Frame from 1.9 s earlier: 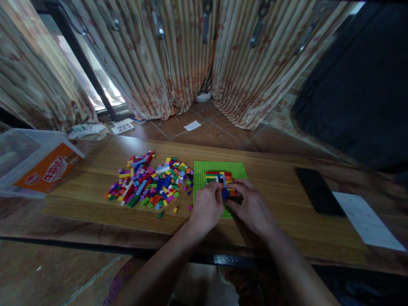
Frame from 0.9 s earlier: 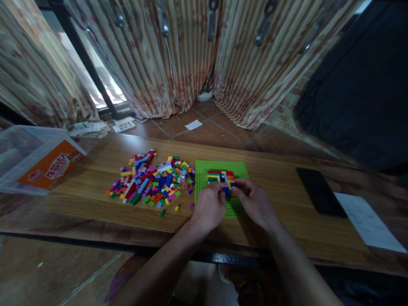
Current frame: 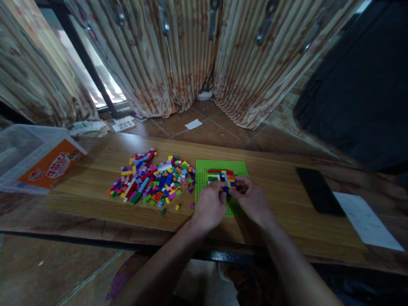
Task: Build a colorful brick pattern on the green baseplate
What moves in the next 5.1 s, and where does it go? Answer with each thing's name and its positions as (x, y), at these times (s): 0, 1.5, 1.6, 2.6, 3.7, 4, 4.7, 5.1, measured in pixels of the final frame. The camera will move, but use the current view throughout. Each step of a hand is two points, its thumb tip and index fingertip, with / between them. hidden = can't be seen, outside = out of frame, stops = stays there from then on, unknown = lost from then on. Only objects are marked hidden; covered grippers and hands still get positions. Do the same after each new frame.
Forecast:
left hand: (223, 193)/(228, 187) (192, 174)/(196, 171) (181, 169)/(184, 164) (211, 186)/(215, 182) (210, 186)/(214, 182) (212, 188)/(217, 184) (219, 194)/(225, 191) (217, 192)/(223, 188)

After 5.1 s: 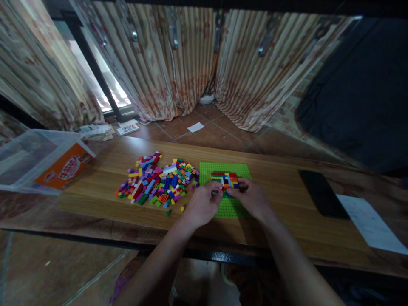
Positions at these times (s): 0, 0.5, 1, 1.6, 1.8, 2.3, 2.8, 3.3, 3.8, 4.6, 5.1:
left hand: (221, 194)/(227, 190) (180, 172)/(184, 168) (188, 189)/(196, 189) (194, 186)/(197, 190) (214, 187)/(217, 189) (223, 189)/(223, 192) (221, 187)/(222, 189) (220, 193)/(222, 193) (218, 195)/(224, 189) (175, 166)/(177, 160) (149, 159)/(149, 156)
right hand: (227, 189)/(233, 183) (228, 191)/(235, 184) (232, 186)/(235, 185) (233, 186)/(234, 185) (234, 187)/(234, 184) (235, 187)/(234, 185) (234, 187)/(234, 185) (234, 187)/(233, 185) (235, 185)/(233, 185) (230, 183)/(227, 180) (187, 206)/(179, 204)

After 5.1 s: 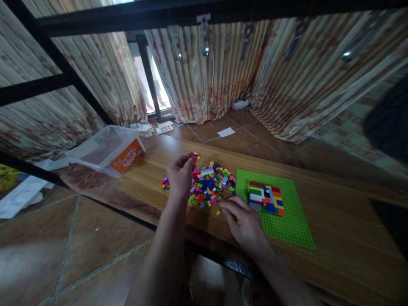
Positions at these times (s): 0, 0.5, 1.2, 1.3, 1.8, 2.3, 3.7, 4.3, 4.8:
small magenta brick: hidden hidden (215, 202) (215, 202) (225, 193) (274, 195) (269, 206) stops
left hand: (197, 158)/(195, 154) (199, 160)/(197, 158) (200, 160)/(198, 159) (199, 160)/(197, 159) (211, 167)/(209, 166) (243, 194)/(247, 197) (265, 219)/(272, 212) (265, 220)/(269, 210) (267, 222)/(270, 208)
right hand: (225, 209)/(216, 206) (215, 203)/(211, 204) (214, 205)/(214, 202) (212, 205)/(213, 203) (225, 197)/(222, 188) (271, 198)/(272, 186) (273, 213)/(267, 204) (273, 210)/(269, 204) (278, 197)/(280, 196)

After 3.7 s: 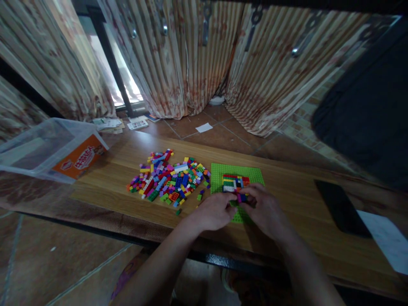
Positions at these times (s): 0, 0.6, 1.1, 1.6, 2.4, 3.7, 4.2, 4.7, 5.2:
small lime green brick: (200, 197) (200, 197) (200, 197) (200, 197) (200, 197) (200, 197) (200, 197) (198, 196) (211, 191)
left hand: (235, 210)/(242, 202) (235, 211)/(240, 200) (237, 212)/(240, 199) (237, 212)/(241, 198) (236, 211)/(241, 201) (185, 187)/(188, 189) (180, 180)/(183, 183) (185, 181)/(188, 188) (201, 186)/(205, 191)
right hand: (243, 203)/(238, 195) (243, 200)/(239, 195) (247, 188)/(249, 187) (240, 190)/(248, 187) (242, 192)/(248, 187) (241, 195)/(244, 191) (207, 201)/(202, 200) (198, 198)/(196, 200) (212, 190)/(210, 192)

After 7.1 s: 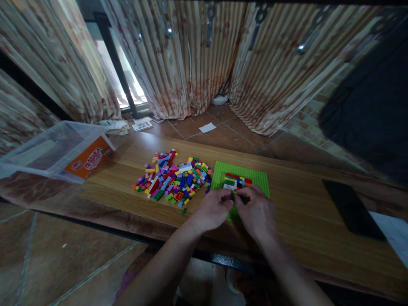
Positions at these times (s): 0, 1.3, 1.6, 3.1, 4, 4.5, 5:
small dark green brick: (183, 212) (183, 212) (183, 212) hidden hidden hidden (240, 189)
left hand: (232, 203)/(237, 206) (234, 207)/(240, 195) (234, 206)/(239, 196) (213, 189)/(219, 185) (178, 170)/(180, 170) (181, 172)/(185, 172) (218, 192)/(226, 193)
right hand: (238, 194)/(236, 196) (249, 185)/(249, 187) (240, 189)/(248, 185) unknown

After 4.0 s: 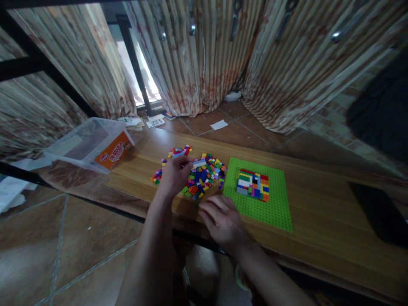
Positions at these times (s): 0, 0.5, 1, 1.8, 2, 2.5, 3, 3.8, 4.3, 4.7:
small dark green brick: hidden hidden (255, 185) (250, 189) (250, 188) (249, 190) (248, 193) stops
left hand: (193, 164)/(195, 165) (197, 166)/(200, 166) (233, 187)/(240, 189) (244, 198)/(251, 194) (245, 199)/(252, 193) (245, 200)/(252, 197) (229, 183)/(236, 177) (188, 165)/(189, 161) (189, 179)/(195, 169) (195, 181)/(200, 174)
right hand: (203, 210)/(199, 208) (200, 205)/(197, 207) (257, 185)/(254, 187) (254, 191)/(251, 191) (254, 190)/(253, 190) (254, 189)/(253, 189) (271, 183)/(267, 184) (258, 185)/(260, 178) stops

